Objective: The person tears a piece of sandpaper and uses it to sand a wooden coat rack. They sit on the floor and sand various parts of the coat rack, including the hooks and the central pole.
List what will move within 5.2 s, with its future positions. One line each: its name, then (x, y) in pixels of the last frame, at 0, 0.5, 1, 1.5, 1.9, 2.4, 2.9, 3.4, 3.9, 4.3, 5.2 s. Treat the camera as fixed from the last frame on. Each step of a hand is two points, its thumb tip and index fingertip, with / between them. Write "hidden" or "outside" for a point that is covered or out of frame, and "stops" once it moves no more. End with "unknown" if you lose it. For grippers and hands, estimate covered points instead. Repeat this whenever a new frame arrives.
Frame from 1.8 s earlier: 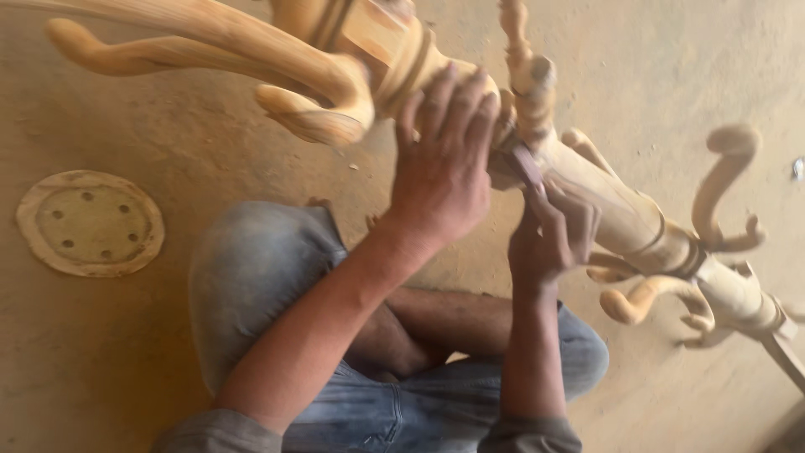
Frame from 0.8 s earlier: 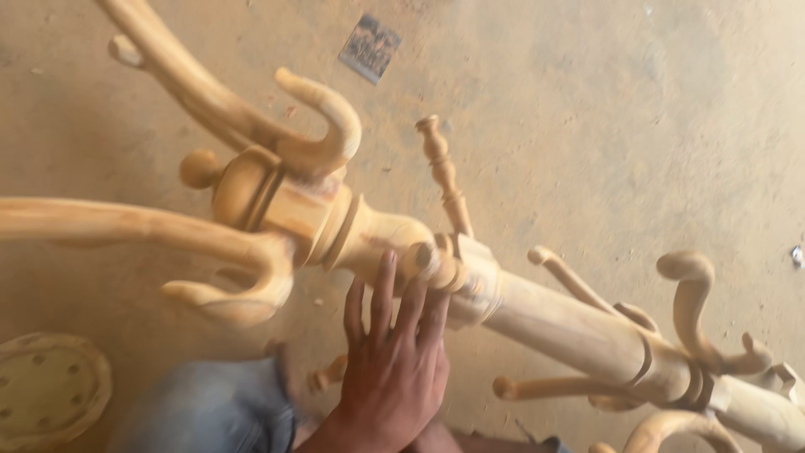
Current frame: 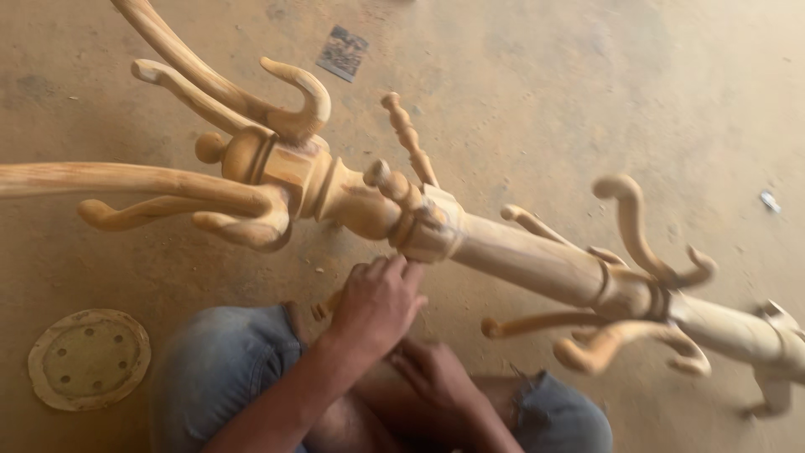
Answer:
wooden coat rack: (443, 228) (444, 229) (441, 231) (444, 233) (446, 224) (455, 225) (448, 251) stops
folded piece of sandpaper: (400, 357) (492, 270) (452, 250) (482, 237) (474, 239) (494, 292) (436, 304) (424, 308) (430, 298) (425, 290) (435, 281)
left hand: (428, 306)/(416, 281) (403, 272)/(381, 258) (404, 266)/(388, 266) (410, 266)/(390, 267) (411, 259)/(396, 259) (425, 276)/(400, 260) (436, 310)/(427, 284) (434, 302)/(434, 300) (445, 310)/(436, 295) (432, 305)/(425, 274) (436, 301)/(439, 287)
right hand: (394, 363)/(392, 356) (486, 276)/(483, 261) (447, 244)/(459, 233) (479, 242)/(495, 220) (469, 228)/(477, 210) (479, 307)/(496, 289) (427, 315)/(449, 296) (428, 327)/(433, 290) (423, 317)/(443, 308) (415, 314)/(425, 318) (418, 289)/(418, 286)

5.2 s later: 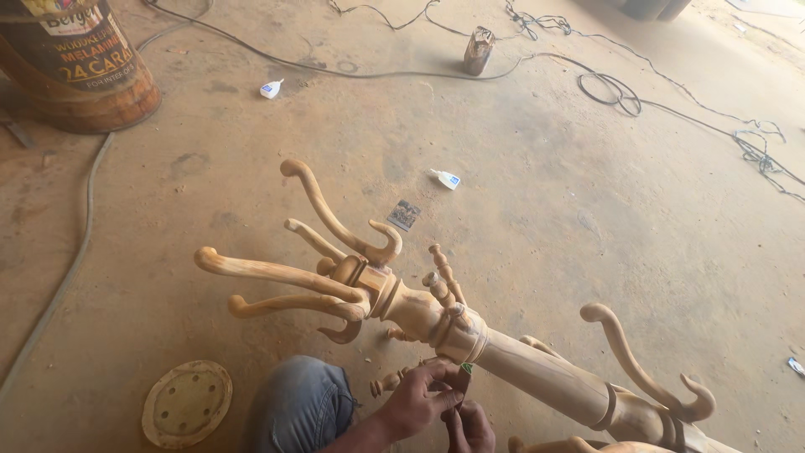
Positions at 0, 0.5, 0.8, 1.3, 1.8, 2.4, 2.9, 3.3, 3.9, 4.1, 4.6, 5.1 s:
folded piece of sandpaper: (462, 383) (456, 386) (458, 386) (443, 386) (441, 332) (444, 347) (442, 343) (445, 338) (450, 337) (446, 347) (445, 338) (443, 352)
left hand: (462, 396)/(464, 385) (462, 403)/(457, 399) (466, 402)/(467, 395) (451, 399)/(444, 394) (449, 323)/(446, 321) (455, 345)/(451, 322) (465, 336)/(447, 315) (463, 327)/(451, 318) (463, 328)/(457, 329) (461, 334)/(450, 327) (456, 335)/(449, 335) (452, 350)/(448, 339)
right hand: (447, 393)/(447, 391) (444, 406)/(444, 407) (448, 404)/(451, 406) (442, 413)/(447, 416) (430, 414)/(434, 404) (415, 420)/(418, 413) (454, 405)/(452, 400) (520, 355)/(515, 358) (503, 320)/(505, 331) (503, 323)/(505, 333) stops

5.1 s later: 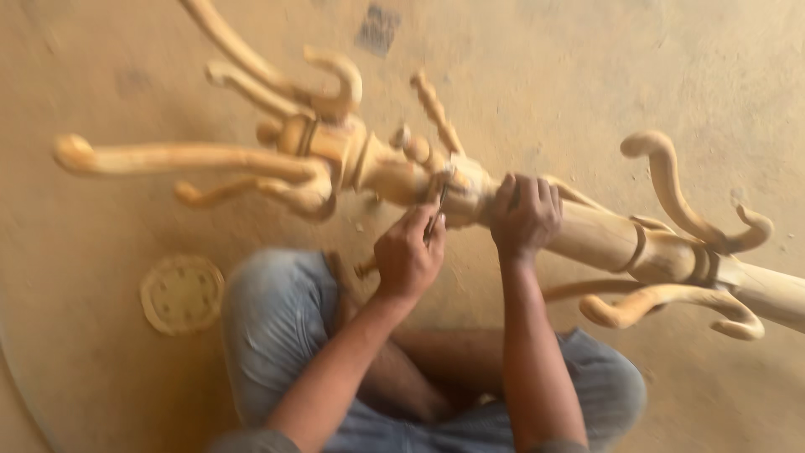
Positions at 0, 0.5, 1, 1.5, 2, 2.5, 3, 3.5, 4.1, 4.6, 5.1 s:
folded piece of sandpaper: (439, 204) (433, 202) (441, 185) (439, 175) (435, 190) (439, 175) (427, 201) (437, 165) (432, 197) (402, 215) (425, 197)
left hand: (449, 201)/(443, 187) (441, 224)/(426, 208) (443, 188)/(439, 187) (435, 199)/(431, 187) (435, 208)/(431, 197) (437, 198)/(435, 184) (426, 211)/(426, 193) (433, 196)/(430, 188) (438, 198)/(438, 179) (398, 244)/(395, 239) (422, 209)/(420, 210)
right hand: (513, 162)/(514, 171) (510, 165)/(510, 174) (508, 167)/(508, 177) (505, 167)/(506, 180) (504, 175)/(504, 186) (508, 175)/(505, 186) (498, 182)/(506, 185) (494, 180)/(505, 180) (496, 176)/(506, 181) (498, 174)/(505, 179) (506, 177)/(508, 184)

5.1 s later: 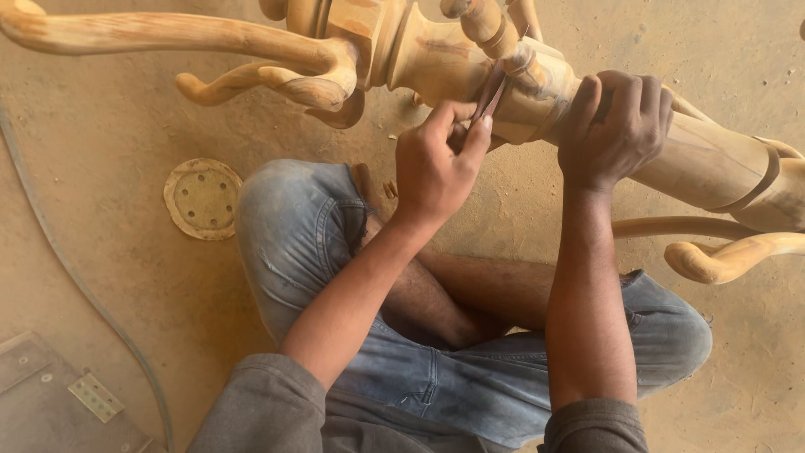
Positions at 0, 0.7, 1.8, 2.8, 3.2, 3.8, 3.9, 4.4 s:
wooden coat rack: (543, 96) (543, 96) (551, 101) (534, 111) (534, 101) (533, 106) (530, 104) (528, 101)
folded piece of sandpaper: (489, 98) (511, 63) (514, 82) (495, 98) (490, 105) (492, 82) (484, 104) (496, 70)
left hand: (484, 115)/(480, 117) (511, 89)/(494, 88) (512, 100)/(507, 70) (486, 131)/(490, 114) (486, 128)/(491, 93) (487, 122)/(488, 105) (477, 135)/(480, 114) (499, 95)/(496, 81)
right hand: (602, 73)/(599, 85) (599, 80)/(596, 90) (608, 87)/(603, 94) (593, 96)/(594, 107) (588, 87)/(595, 93) (589, 86)/(592, 94) (586, 87)/(589, 93) (583, 76)/(585, 88)

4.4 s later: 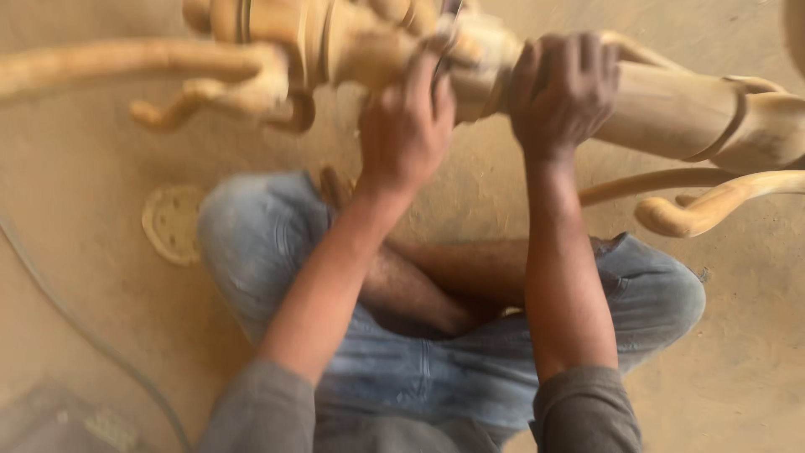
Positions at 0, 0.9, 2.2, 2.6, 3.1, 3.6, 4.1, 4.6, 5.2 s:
wooden coat rack: (488, 68) (487, 76) (477, 75) (470, 80) (469, 79) (474, 76) (472, 72) (471, 84) (470, 80)
folded piece of sandpaper: (444, 40) (441, 68) (423, 79) (421, 56) (415, 99) (424, 64) (424, 70) (420, 70) (418, 91)
left hand: (452, 65)/(447, 52) (445, 85)/(438, 38) (432, 92)/(426, 47) (416, 109)/(413, 88) (417, 118)/(414, 84) (423, 125)/(414, 88) (431, 83)/(425, 28) (427, 113)/(418, 65) (419, 141)/(414, 101)
right hand: (537, 33)/(543, 45) (538, 35)/(542, 49) (521, 37)/(534, 51) (505, 47)/(521, 59) (507, 41)/(521, 54) (514, 46)/(527, 56) (519, 34)/(529, 44) (510, 35)/(529, 45) (510, 44)/(520, 58)

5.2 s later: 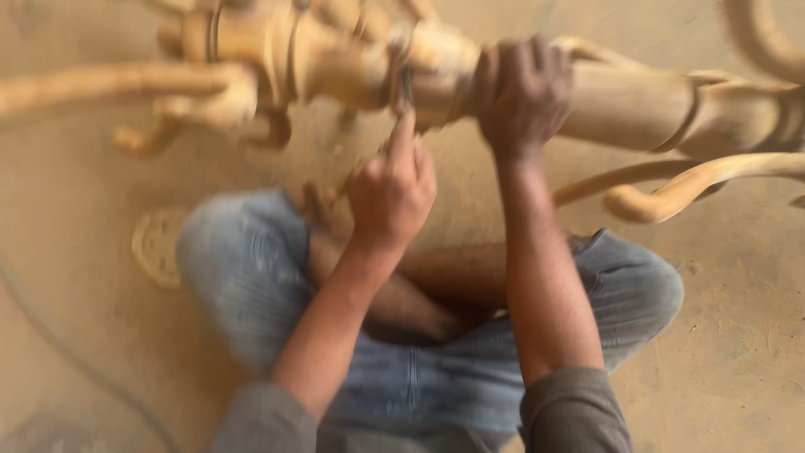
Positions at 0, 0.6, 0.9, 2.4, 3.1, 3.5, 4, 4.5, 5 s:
folded piece of sandpaper: (404, 91) (329, 122) (334, 142) (484, 173) (506, 195) (484, 198) (446, 193) (414, 195) (418, 136)
left hand: (408, 139)/(401, 100) (342, 163)/(322, 128) (337, 181)/(332, 148) (454, 190)/(487, 185) (462, 216)/(491, 222) (446, 202)/(442, 172) (450, 195)/(445, 181) (394, 171)/(391, 157) (402, 120)/(406, 94)
right hand: (489, 43)/(499, 56) (496, 68)/(503, 77) (502, 72)/(510, 80) (506, 168)/(476, 158) (497, 218)/(502, 190) (465, 201)/(484, 189) (446, 207)/(461, 201) (458, 226)/(425, 211) (439, 173)/(431, 140)

